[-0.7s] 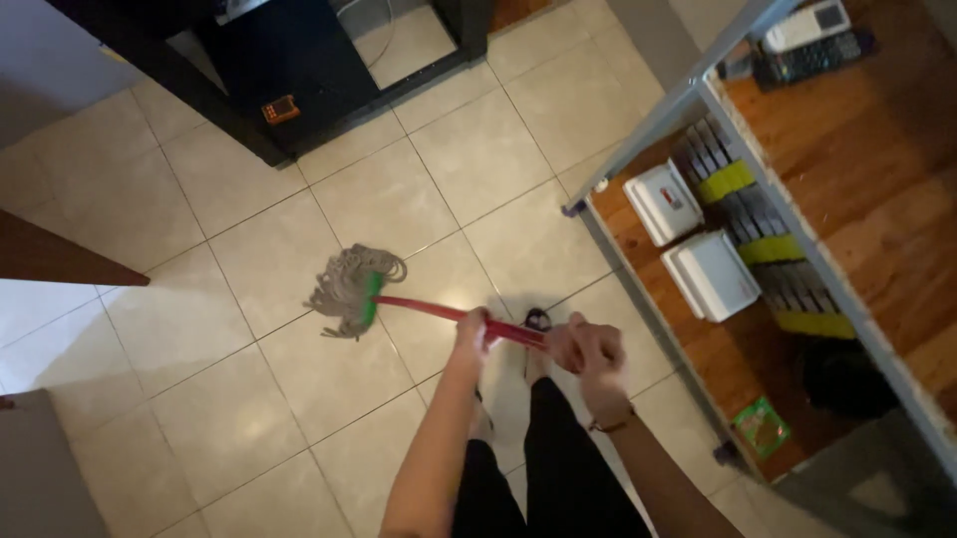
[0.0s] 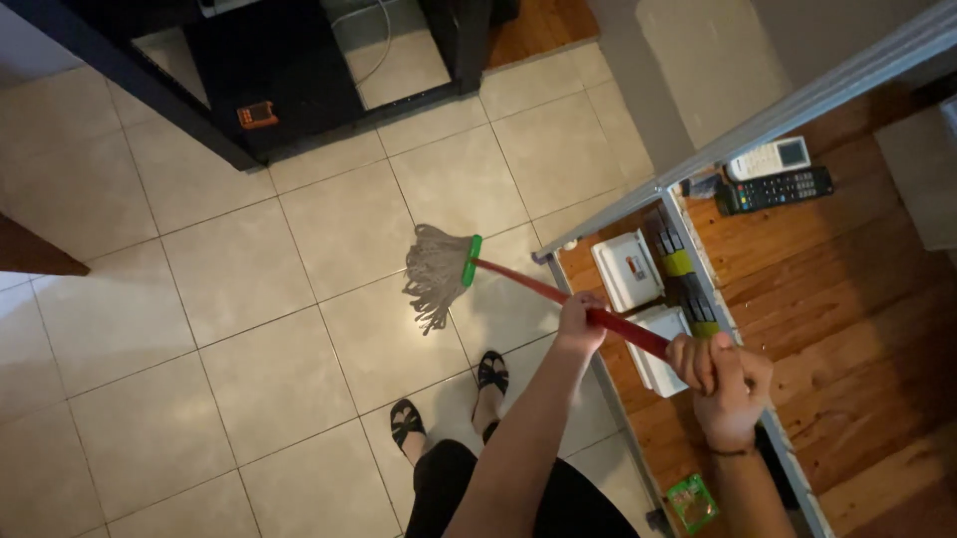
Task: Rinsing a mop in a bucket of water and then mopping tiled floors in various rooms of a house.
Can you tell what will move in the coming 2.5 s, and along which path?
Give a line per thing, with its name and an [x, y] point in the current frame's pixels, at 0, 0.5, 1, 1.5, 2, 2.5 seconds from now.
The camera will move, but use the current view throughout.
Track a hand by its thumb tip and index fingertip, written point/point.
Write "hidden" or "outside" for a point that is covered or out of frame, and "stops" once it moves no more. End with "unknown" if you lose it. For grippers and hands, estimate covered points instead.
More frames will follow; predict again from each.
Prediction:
string mop with red handle: [526, 281] [423, 263] [405, 233] [560, 182] [516, 178] [366, 208]
left hand: [589, 292]/[586, 294] [467, 251]/[465, 246] [457, 246]/[456, 244] [604, 236]/[601, 236] [579, 214]/[571, 210] [419, 217]/[424, 219]
right hand: [725, 335]/[713, 387] [561, 224]/[573, 258] [554, 190]/[563, 221] [647, 194]/[646, 240] [673, 121]/[665, 186] [496, 135]/[497, 168]

